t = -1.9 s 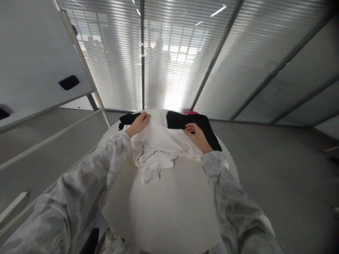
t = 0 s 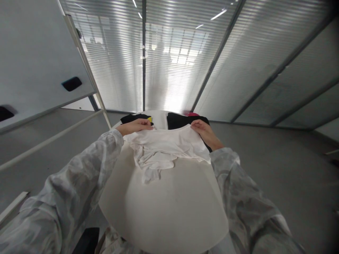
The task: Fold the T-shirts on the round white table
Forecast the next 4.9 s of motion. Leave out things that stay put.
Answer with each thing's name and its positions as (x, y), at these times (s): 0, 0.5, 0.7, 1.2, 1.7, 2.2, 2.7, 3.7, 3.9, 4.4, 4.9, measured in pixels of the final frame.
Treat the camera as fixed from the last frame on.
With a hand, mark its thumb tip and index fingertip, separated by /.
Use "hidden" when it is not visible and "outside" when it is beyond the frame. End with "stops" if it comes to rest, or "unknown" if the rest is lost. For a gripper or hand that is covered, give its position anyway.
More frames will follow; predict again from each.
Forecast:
white T-shirt: (162, 150) (161, 152) (161, 151) (164, 144) (162, 146) (162, 142) (163, 142) (165, 139) (165, 139) (163, 138) (162, 141)
left hand: (154, 128)/(148, 129) (155, 134)/(151, 130) (155, 134)/(153, 128) (154, 117)/(151, 120) unknown
right hand: (191, 127)/(193, 125) (188, 132)/(188, 128) (185, 137)/(185, 135) (190, 120)/(189, 119) (180, 122)/(180, 116) (174, 150)/(171, 150) (199, 143)/(196, 142) (185, 150)/(183, 148) (177, 158)/(175, 155) (191, 147)/(189, 146) (191, 147)/(191, 146)

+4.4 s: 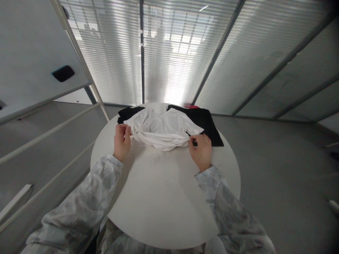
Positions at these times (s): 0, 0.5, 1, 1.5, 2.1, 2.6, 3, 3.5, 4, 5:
white T-shirt: (162, 131) (160, 134) (160, 134) (161, 138) (163, 145) (160, 157) (162, 158) (162, 158) (163, 155) (162, 159)
left hand: (129, 128)/(127, 128) (121, 126)/(124, 135) (144, 146)/(142, 141) (140, 146)/(139, 144) (137, 167)/(131, 166) (139, 144)/(131, 145) (127, 147)/(119, 152) (135, 119)/(131, 118) (127, 101)/(124, 105) (147, 115)/(144, 115)
right hand: (191, 141)/(190, 140) (192, 141)/(192, 140) (177, 150)/(175, 152) (187, 149)/(189, 148) (195, 175)/(197, 176) (189, 149)/(195, 151) (203, 151)/(209, 157) (193, 125)/(193, 125) (213, 111)/(213, 111) (186, 116)/(187, 116)

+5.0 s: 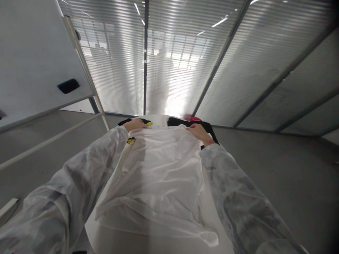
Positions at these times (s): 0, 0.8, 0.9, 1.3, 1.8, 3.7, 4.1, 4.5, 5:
white T-shirt: (162, 176) (164, 171) (164, 172) (164, 171) (167, 171) (166, 178) stops
left hand: (148, 128)/(144, 127) (152, 111)/(149, 108) (154, 117)/(152, 112) (152, 187)/(148, 180) (139, 209)/(140, 205) (125, 127)/(124, 127) (131, 130)/(128, 128) (124, 121)/(122, 121) (145, 153)/(149, 142)

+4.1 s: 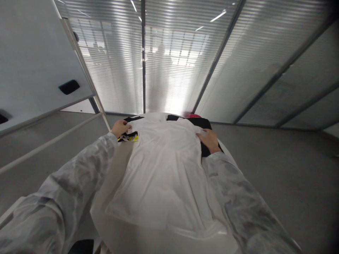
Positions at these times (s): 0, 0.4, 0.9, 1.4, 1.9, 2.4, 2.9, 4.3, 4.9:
white T-shirt: (165, 174) (166, 172) (163, 171) (163, 173) (164, 173) (163, 173) (163, 173) (160, 174) (157, 176)
left hand: (131, 127)/(128, 126) (124, 119)/(123, 119) (145, 149)/(149, 138) (140, 172)/(149, 149) (131, 125)/(123, 125) (127, 122)/(125, 123) (132, 117)/(130, 117) (142, 137)/(140, 133) (140, 138)/(138, 136)
right hand: (197, 134)/(203, 130) (199, 133)/(207, 131) (178, 147)/(178, 136) (177, 160)/(177, 144) (177, 160)/(177, 144) (178, 160)/(177, 144) (178, 160)/(177, 144) (154, 128)/(157, 126) (153, 118)/(154, 119)

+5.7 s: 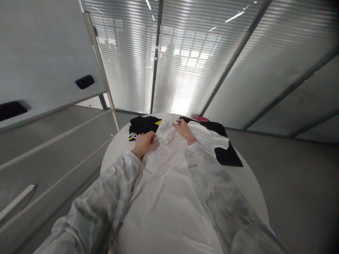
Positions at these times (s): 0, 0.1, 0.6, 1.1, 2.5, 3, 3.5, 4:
white T-shirt: (171, 180) (171, 180) (171, 180) (173, 181) (182, 179) (181, 180) (177, 180) (176, 179)
left hand: (157, 141)/(155, 138) (156, 142)/(156, 139) (156, 147)/(158, 142) (154, 151)/(149, 150) (156, 145)/(150, 148) (161, 147)/(160, 147) (159, 145)/(156, 145) (162, 144)/(157, 144)
right hand: (173, 125)/(176, 122) (172, 130)/(175, 126) (179, 126)/(179, 120) (155, 168)/(154, 164) (141, 223)/(147, 219) (161, 167)/(162, 169) (164, 144)/(164, 146) (171, 144)/(171, 142)

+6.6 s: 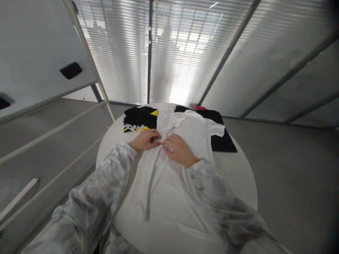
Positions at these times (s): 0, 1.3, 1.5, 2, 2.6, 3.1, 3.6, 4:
white T-shirt: (174, 167) (180, 164) stops
left hand: (162, 144)/(162, 140) (161, 139)/(162, 137) (160, 138)/(162, 137) (157, 135)/(159, 133) (158, 134)/(157, 134) (159, 129)/(155, 135) (156, 130)/(154, 131) (157, 130)/(155, 133)
right hand: (165, 148)/(163, 147) (160, 188)/(157, 188) (164, 165)/(158, 161) (162, 162)/(159, 163) (170, 170)/(166, 169) (161, 173)/(158, 171) (161, 178)/(157, 177) (164, 171)/(161, 171)

